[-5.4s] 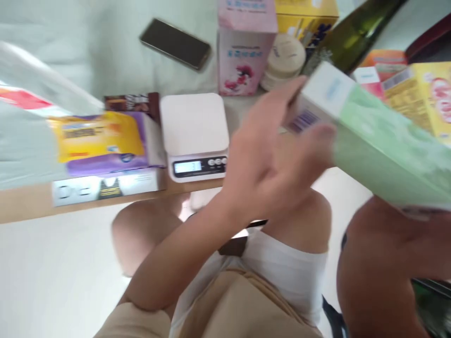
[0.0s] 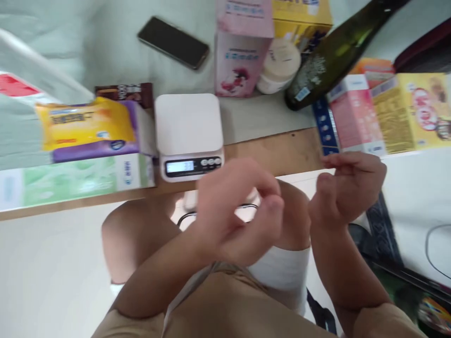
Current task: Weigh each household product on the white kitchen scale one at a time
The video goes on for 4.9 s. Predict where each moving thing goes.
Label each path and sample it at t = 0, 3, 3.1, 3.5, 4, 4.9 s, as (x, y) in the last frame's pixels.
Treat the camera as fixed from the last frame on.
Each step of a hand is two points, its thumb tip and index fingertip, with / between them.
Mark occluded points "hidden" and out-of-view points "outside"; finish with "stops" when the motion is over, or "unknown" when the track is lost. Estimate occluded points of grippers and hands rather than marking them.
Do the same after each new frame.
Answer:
pink and white toothpaste box: (358, 117) (358, 117) (358, 117) (358, 117) (358, 117) (211, 116)
right hand: (320, 174)/(328, 159) (283, 135)/(279, 97) (283, 137)/(280, 101) (261, 137)/(267, 98) (244, 141)/(258, 101) (249, 147)/(263, 112)

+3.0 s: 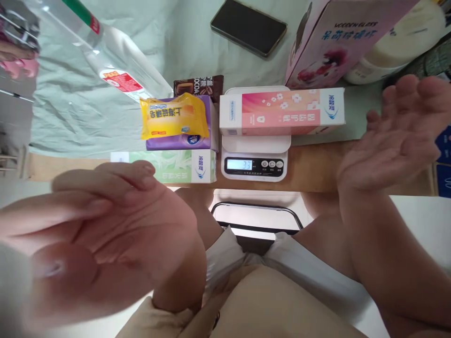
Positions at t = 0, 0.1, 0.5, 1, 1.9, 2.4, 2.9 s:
pink and white toothpaste box: (282, 111) (282, 111) (282, 111) (282, 111) (307, 108) (159, 153) (158, 166)
right hand: (407, 143)/(421, 87) (408, 146)/(419, 92) (361, 142)/(384, 87) (329, 143)/(362, 91) (329, 151)/(360, 106) (197, 207)/(202, 162) (194, 197)/(186, 164)

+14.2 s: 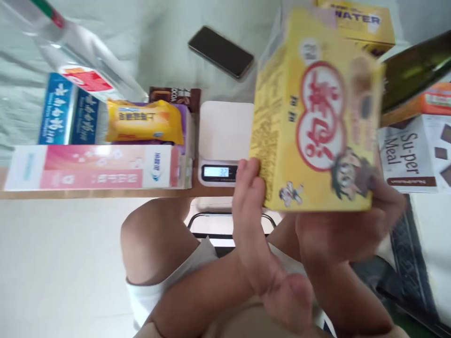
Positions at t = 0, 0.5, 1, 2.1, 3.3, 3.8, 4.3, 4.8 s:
yellow cream puff snack box: hidden (241, 127) (240, 126) (240, 126) (280, 119) (102, 126) outside (4, 164)

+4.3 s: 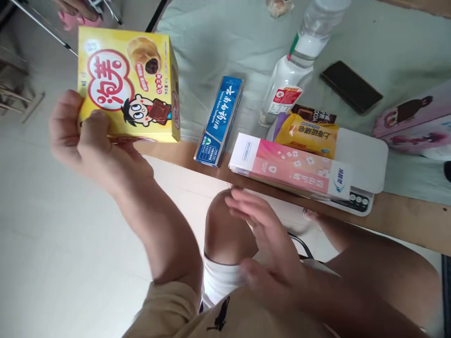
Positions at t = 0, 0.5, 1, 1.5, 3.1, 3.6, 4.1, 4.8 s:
yellow cream puff snack box: (128, 84) (171, 127) (181, 119) stops
white Super Meal box: outside outside outside outside hidden hidden (416, 142) (416, 142)
left hand: (99, 120)/(94, 102) (153, 129)/(146, 130) unknown
right hand: (238, 270)/(243, 204) (299, 283)/(294, 249) (424, 295)/(415, 271) outside unknown

